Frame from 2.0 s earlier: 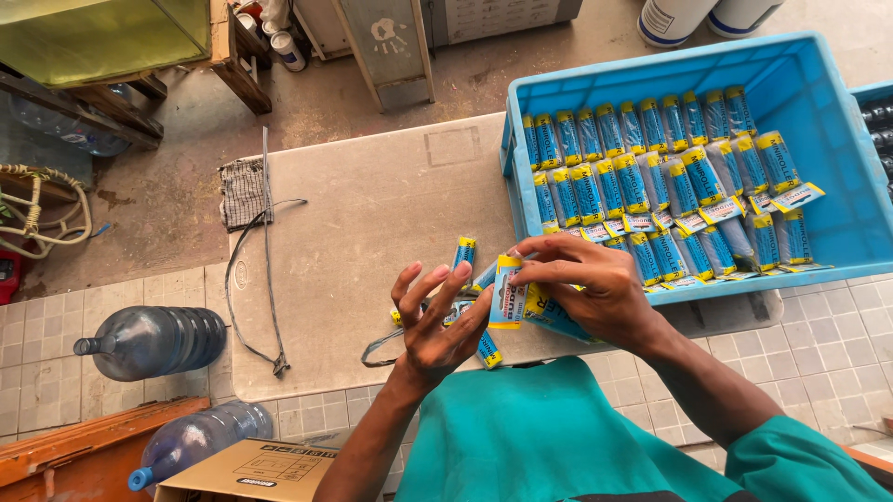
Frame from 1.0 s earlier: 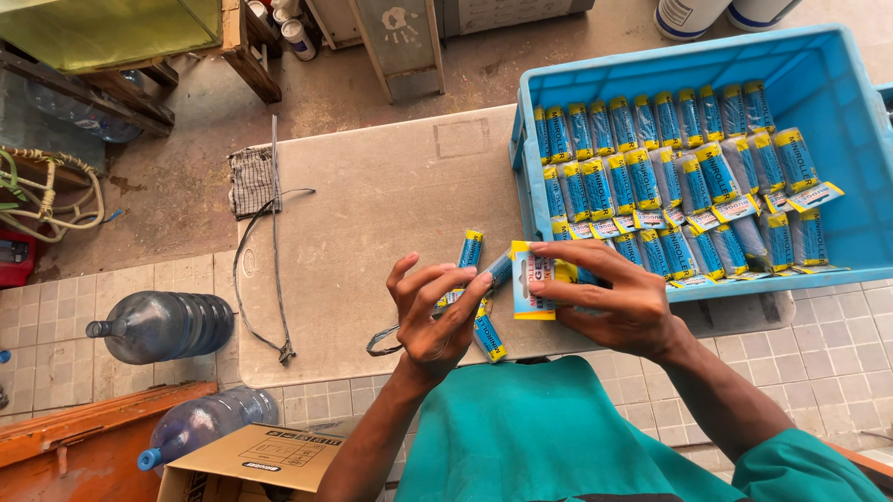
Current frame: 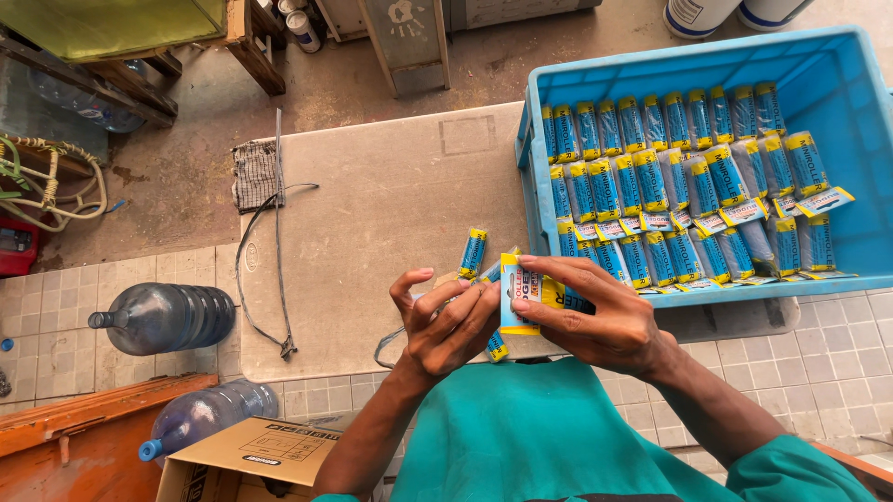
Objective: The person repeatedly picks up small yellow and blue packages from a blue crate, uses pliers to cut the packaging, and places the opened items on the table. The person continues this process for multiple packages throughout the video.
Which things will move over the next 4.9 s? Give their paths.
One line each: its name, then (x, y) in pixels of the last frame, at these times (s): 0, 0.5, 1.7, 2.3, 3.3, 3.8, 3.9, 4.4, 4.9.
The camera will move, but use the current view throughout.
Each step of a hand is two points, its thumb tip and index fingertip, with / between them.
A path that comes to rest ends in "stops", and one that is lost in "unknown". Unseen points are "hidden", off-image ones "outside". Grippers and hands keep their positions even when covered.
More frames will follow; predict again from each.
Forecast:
dark gray plastic tying string: (386, 340) (385, 336) (463, 284) (519, 266) (539, 253) (562, 272) (561, 272) (573, 276) (543, 303)
yellow and blue package: (544, 293) (537, 288) (530, 290) (538, 287) (528, 284) (530, 292) (531, 292) (470, 300) hidden
left hand: (499, 292)/(503, 293) (491, 285)/(496, 286) (497, 286)/(515, 293) (500, 281)/(499, 300) (490, 272)/(497, 283) (489, 279)/(503, 268) (482, 283)/(503, 264) (439, 283)/(472, 272) (461, 330)/(450, 301)
right hand: (536, 316)/(511, 314) (534, 307)/(506, 307) (518, 278)/(512, 279) (550, 254)/(541, 255) (575, 241)/(563, 244) (529, 272)/(509, 262) (534, 267)/(516, 259) (563, 266)/(553, 270) (523, 300)/(506, 296)

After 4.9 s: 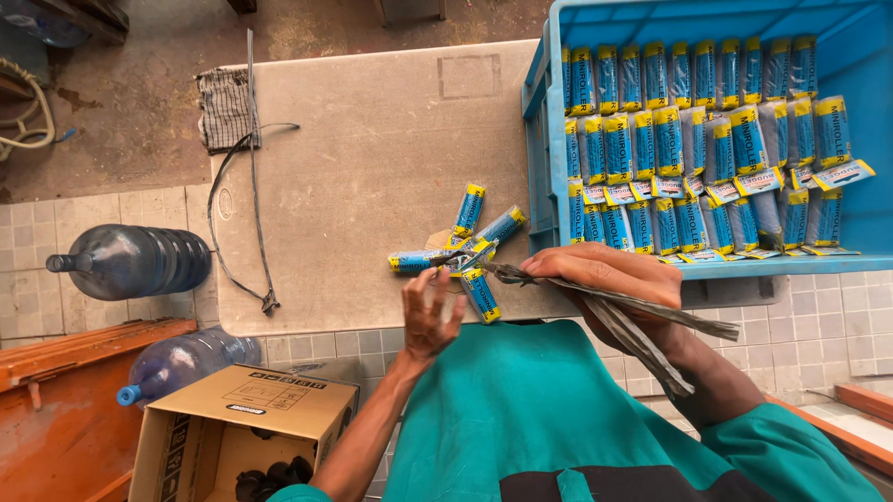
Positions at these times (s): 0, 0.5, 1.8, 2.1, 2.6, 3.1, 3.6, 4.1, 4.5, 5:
dark gray plastic tying string: (572, 284) (573, 296) (529, 369) (525, 368) (537, 380) (527, 356) (523, 300) (666, 252) (716, 236) (734, 213)
left hand: (458, 292)/(449, 262) (470, 264)/(493, 247) (476, 288)/(472, 260) (460, 285)/(460, 257) (461, 276)/(465, 248) (463, 268)/(468, 240) (470, 262)/(531, 221) (592, 268)/(574, 267) (681, 257)/(665, 234) (705, 224)/(694, 231)
right hand: (548, 279)/(530, 274) (564, 285)/(543, 284) (540, 379)/(513, 365) (562, 416)/(536, 384) (577, 440)/(546, 392) (595, 427)/(546, 360) (510, 292)/(488, 268) (632, 262)/(634, 257) (771, 228)/(776, 220) (771, 225)/(767, 174)

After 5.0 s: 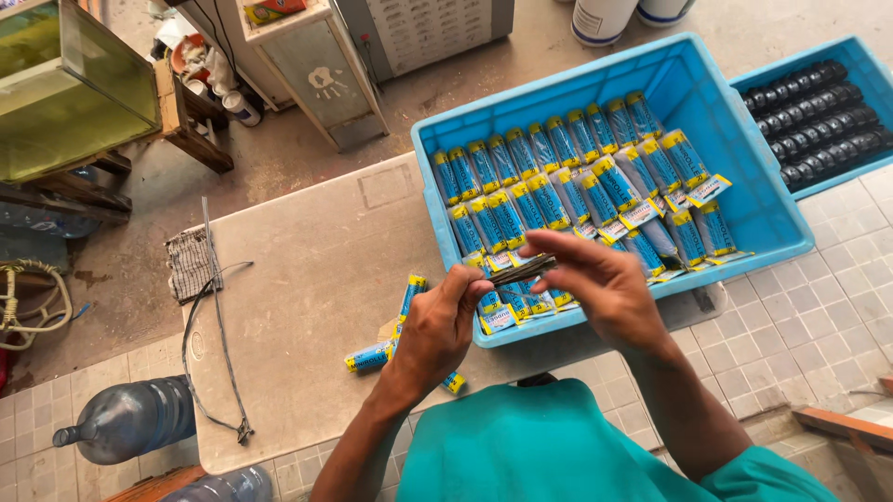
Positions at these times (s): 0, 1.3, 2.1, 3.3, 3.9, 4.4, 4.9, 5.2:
dark gray plastic tying string: (513, 275) (408, 296) hidden (392, 372) (401, 361) (407, 366) (375, 330) (357, 325)
yellow and blue package: hidden hidden (486, 291) (409, 307) (424, 308) (437, 314) (447, 313) (430, 334)
left hand: (491, 289)/(493, 295) (508, 299)/(527, 270) (464, 314)/(480, 296) (385, 312)/(381, 307) (396, 310)/(396, 301) (403, 317)/(403, 317) (391, 331)/(388, 315) (392, 341)/(412, 341)
right hand: (544, 277)/(525, 239) (525, 295)/(511, 290) (503, 301)/(489, 311) (408, 322)/(392, 300) (427, 319)/(404, 310) (435, 331)/(408, 325) (441, 351)/(417, 342) (460, 347)/(430, 342)

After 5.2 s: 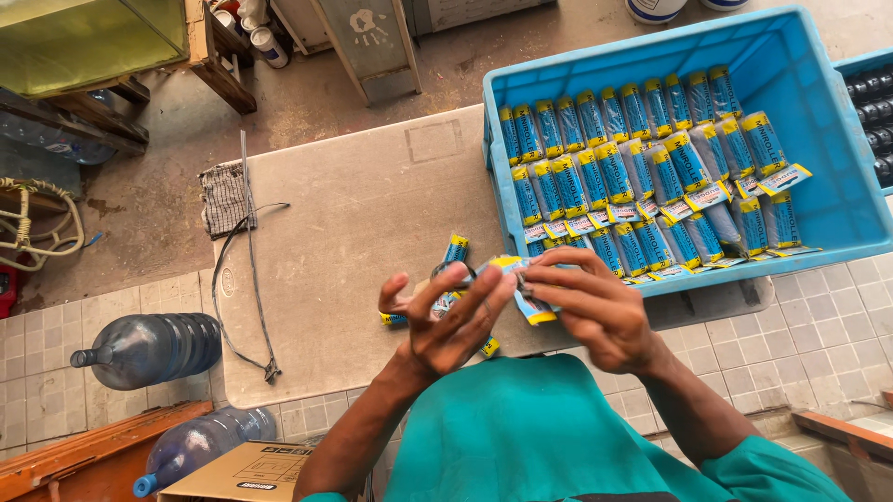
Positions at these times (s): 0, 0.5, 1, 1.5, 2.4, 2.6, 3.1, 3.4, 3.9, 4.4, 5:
dark gray plastic tying string: (453, 269) (486, 293) (490, 305) (532, 280) (556, 279) (526, 297) (521, 308) (566, 292) (588, 292) (496, 394) (427, 391)
yellow and blue package: (533, 286) (543, 303) (551, 341) (517, 308) (460, 319) (445, 316) (446, 311) (462, 323) (416, 316) (399, 280) (393, 269)
left hand: (491, 290)/(515, 291) (495, 303)/(522, 307) (519, 309)/(529, 319) (502, 296)/(502, 305) (451, 296)/(450, 310) (442, 309)/(454, 306) (442, 310)/(447, 286) (487, 338)/(476, 308) (463, 335)/(481, 283) (412, 297)/(456, 279) (433, 297)/(446, 274)
right hand: (565, 303)/(529, 295) (530, 295)/(523, 287) (527, 302)/(520, 306) (568, 268)/(559, 269) (573, 268)/(564, 269) (511, 303)/(502, 306) (492, 314)/(489, 314) (538, 301)/(534, 304) (565, 298)/(561, 300) (522, 426)/(517, 426) (446, 436)/(446, 429)

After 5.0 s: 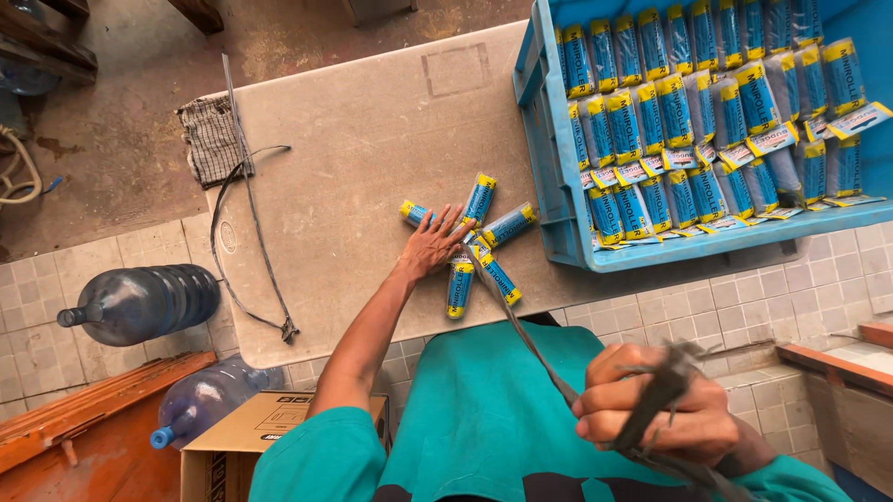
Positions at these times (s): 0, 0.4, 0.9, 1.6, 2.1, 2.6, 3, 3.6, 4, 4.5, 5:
dark gray plastic tying string: (558, 383) (545, 385) (537, 377) (574, 249) (638, 234) (792, 235) (826, 233) (612, 221) (571, 213) (540, 234) (506, 261)
left hand: (461, 247)/(475, 221) (456, 240)/(484, 223) (460, 240)/(481, 218) (465, 245)/(479, 222) (463, 246)/(471, 216) (846, 224)/(871, 182) (892, 191)/(888, 198) (785, 148)/(785, 171) (725, 157)/(737, 159) (680, 171)/(694, 164) (647, 181)/(655, 176)
right hand: (601, 441)/(585, 427) (609, 453)/(577, 453) (605, 450)/(571, 446) (547, 259)/(542, 274) (686, 193)/(648, 204) (770, 215)/(752, 236) (799, 207)/(776, 206) (726, 182)/(713, 187) (693, 170)/(681, 152) (623, 182)/(607, 177) (586, 184)/(572, 174)

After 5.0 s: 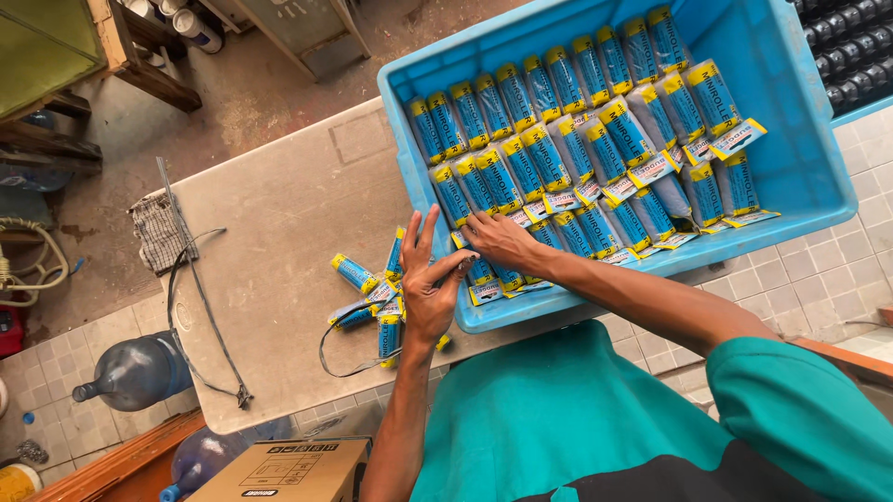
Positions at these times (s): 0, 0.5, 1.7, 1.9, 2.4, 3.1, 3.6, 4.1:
dark gray plastic tying string: (326, 363) (325, 380) (195, 435) (195, 436) (195, 417) (193, 409) (175, 422) (181, 412)
yellow and blue package: (477, 188) (460, 204) (357, 358) (350, 362) (372, 344) (380, 343) (380, 350) (382, 357)
left hand: (471, 259)/(477, 254) (454, 255)/(460, 249) (342, 358)/(340, 356) (337, 362)/(335, 361) (344, 346)/(341, 351) (357, 356)/(345, 353) (355, 358)/(305, 354) (347, 361)/(328, 365)
right hand: (480, 236)/(467, 227) (472, 201)/(471, 206) (366, 363)/(346, 371) (365, 375)/(339, 383) (405, 356)/(365, 365) (416, 357)/(383, 369) (415, 363)/(382, 370) (423, 369)/(386, 378)

